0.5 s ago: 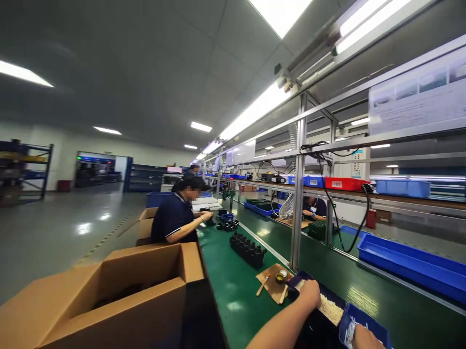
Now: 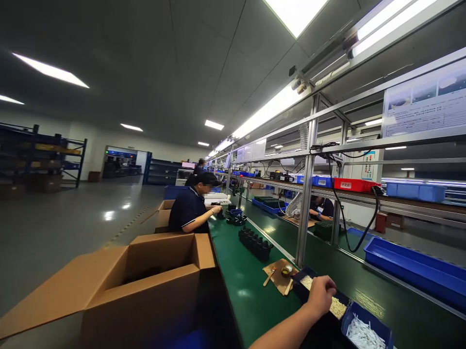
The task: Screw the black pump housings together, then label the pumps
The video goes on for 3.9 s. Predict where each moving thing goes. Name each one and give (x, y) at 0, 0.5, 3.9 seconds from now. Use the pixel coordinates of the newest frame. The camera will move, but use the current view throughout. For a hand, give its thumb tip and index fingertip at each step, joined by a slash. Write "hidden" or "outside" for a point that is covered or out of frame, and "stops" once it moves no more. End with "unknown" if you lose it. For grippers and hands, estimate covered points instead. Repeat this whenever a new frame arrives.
left hand: (335, 294)/(338, 291) outside outside

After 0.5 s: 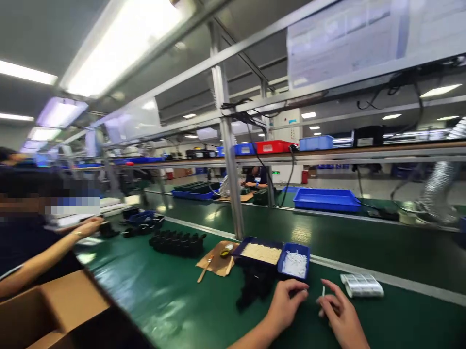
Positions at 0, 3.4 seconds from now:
left hand: (308, 295)/(308, 290) (298, 286)/(310, 287)

